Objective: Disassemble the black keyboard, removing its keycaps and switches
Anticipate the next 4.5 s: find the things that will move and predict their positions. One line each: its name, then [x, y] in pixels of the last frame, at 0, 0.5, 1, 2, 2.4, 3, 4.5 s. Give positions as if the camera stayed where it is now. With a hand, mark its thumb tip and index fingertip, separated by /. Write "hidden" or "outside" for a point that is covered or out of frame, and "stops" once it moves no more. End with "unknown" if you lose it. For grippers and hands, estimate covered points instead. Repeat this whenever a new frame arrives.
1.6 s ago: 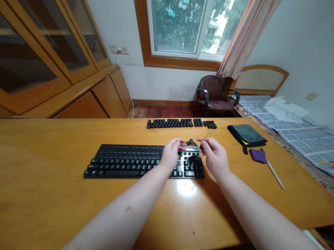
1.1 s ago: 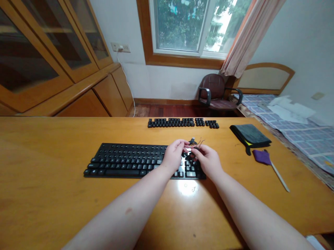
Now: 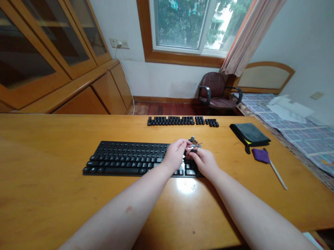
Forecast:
wire keycap puller: [194, 148] [202, 144] [210, 144] [207, 141] [207, 143] [213, 142] [213, 136]
small black keycap: [188, 158] [193, 152] [197, 148] [195, 148] [195, 148] [200, 146] hidden
left hand: [186, 143]/[191, 145] [193, 148]/[200, 148] [196, 153]/[199, 148] [196, 153]/[197, 147] [195, 152]/[198, 147] [188, 146]/[190, 137] [189, 148]/[190, 139]
right hand: [190, 153]/[187, 158] [197, 145]/[194, 150] [204, 144]/[198, 146] [206, 142]/[201, 144] [203, 144]/[198, 145] [210, 142]/[203, 140] [213, 137]/[211, 134]

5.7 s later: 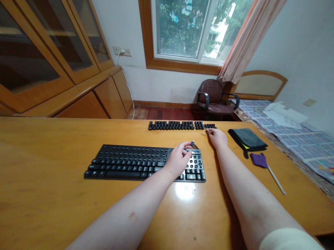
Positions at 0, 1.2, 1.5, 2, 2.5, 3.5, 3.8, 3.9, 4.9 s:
wire keycap puller: [210, 132] [209, 130] [209, 130] [213, 129] [210, 129] [218, 131] [222, 146] [217, 150] [194, 173]
left hand: [190, 153]/[191, 144] [190, 153]/[191, 144] [190, 153]/[192, 145] [190, 153]/[192, 145] [190, 153]/[192, 145] [192, 155]/[195, 149] [198, 164]/[201, 158] [200, 168]/[202, 162] [177, 141]/[181, 143]
right hand: [208, 131]/[207, 130] [208, 131]/[208, 129] [209, 131]/[208, 128] [213, 129]/[212, 127] [209, 131]/[209, 127] [217, 131]/[212, 128] [216, 146]/[210, 145] [213, 151]/[209, 152] [190, 181]/[187, 168]

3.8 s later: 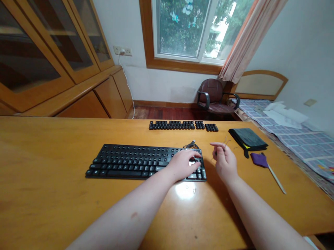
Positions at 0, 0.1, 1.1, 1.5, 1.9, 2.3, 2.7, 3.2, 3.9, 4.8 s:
black keyboard: [149, 162] [149, 162] [149, 163] [159, 164] [175, 164] stops
wire keycap puller: [223, 146] [218, 150] [195, 172] [205, 168] [221, 157] [213, 152] [206, 153] [206, 151] [201, 159] [202, 159]
left hand: [199, 164]/[202, 157] [201, 168]/[203, 162] [178, 141]/[182, 142] [179, 142]/[183, 143] [192, 153]/[195, 153] [198, 168]/[196, 161] [198, 167]/[197, 160] [198, 167]/[196, 160] [198, 166]/[197, 163] [197, 165]/[195, 161]
right hand: [217, 146]/[211, 144] [213, 150]/[210, 152] [191, 180]/[188, 167] [204, 176]/[201, 169] [221, 158]/[215, 160] [209, 150]/[208, 151] [204, 149]/[204, 152] [200, 152]/[200, 155] [197, 161]/[194, 162] [198, 161]/[195, 162]

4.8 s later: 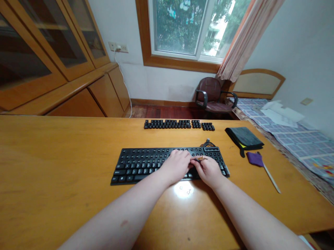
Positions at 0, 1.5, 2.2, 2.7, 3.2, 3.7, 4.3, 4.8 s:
wire keycap puller: [197, 160] [197, 159] [202, 149] [193, 128] [193, 129] stops
large black keycap: hidden [189, 156] [186, 147] [183, 127] [183, 130] [184, 130] [183, 130] [184, 133]
left hand: [192, 165]/[191, 161] [186, 154]/[191, 146] [187, 153]/[185, 141] [187, 153]/[187, 144] [187, 154]/[188, 144] stops
right hand: [193, 161]/[190, 163] [193, 160]/[189, 151] [197, 147]/[194, 144] [190, 129]/[190, 129] [190, 131]/[190, 129] [190, 130]/[189, 130] [189, 132]/[190, 131] [190, 132]/[189, 133]

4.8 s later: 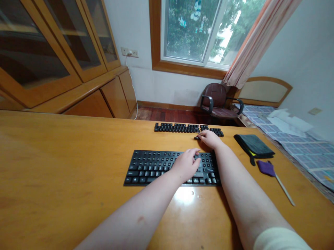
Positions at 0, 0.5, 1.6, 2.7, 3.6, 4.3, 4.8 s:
right hand: [199, 136]/[198, 138] [200, 137]/[198, 135] [198, 132]/[198, 129] [194, 135]/[194, 130] [199, 134]/[197, 133] stops

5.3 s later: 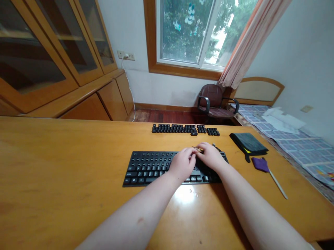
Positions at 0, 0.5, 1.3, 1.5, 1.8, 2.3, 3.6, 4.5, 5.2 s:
black keyboard: [177, 168] [178, 167] [189, 166] stops
wire keycap puller: [199, 149] [197, 155] [207, 152] [203, 151] [200, 151] [202, 155] [209, 149] [200, 161] [201, 162]
small black keycap: hidden hidden hidden hidden hidden hidden [195, 154] [187, 148] [187, 149]
left hand: [193, 156]/[198, 153] [187, 151]/[190, 151] [202, 171]/[198, 163] [202, 172]/[198, 163] [202, 172]/[197, 163] [199, 169]/[198, 165] [195, 158]/[196, 155] [187, 152]/[188, 146] [188, 153]/[190, 146]
right hand: [195, 151]/[195, 152] [196, 161]/[191, 153] [203, 147]/[204, 152] [199, 148]/[202, 153] [194, 151]/[198, 156] [196, 157]/[198, 162] [204, 146]/[203, 151] [195, 159]/[187, 153] [195, 159]/[189, 154]

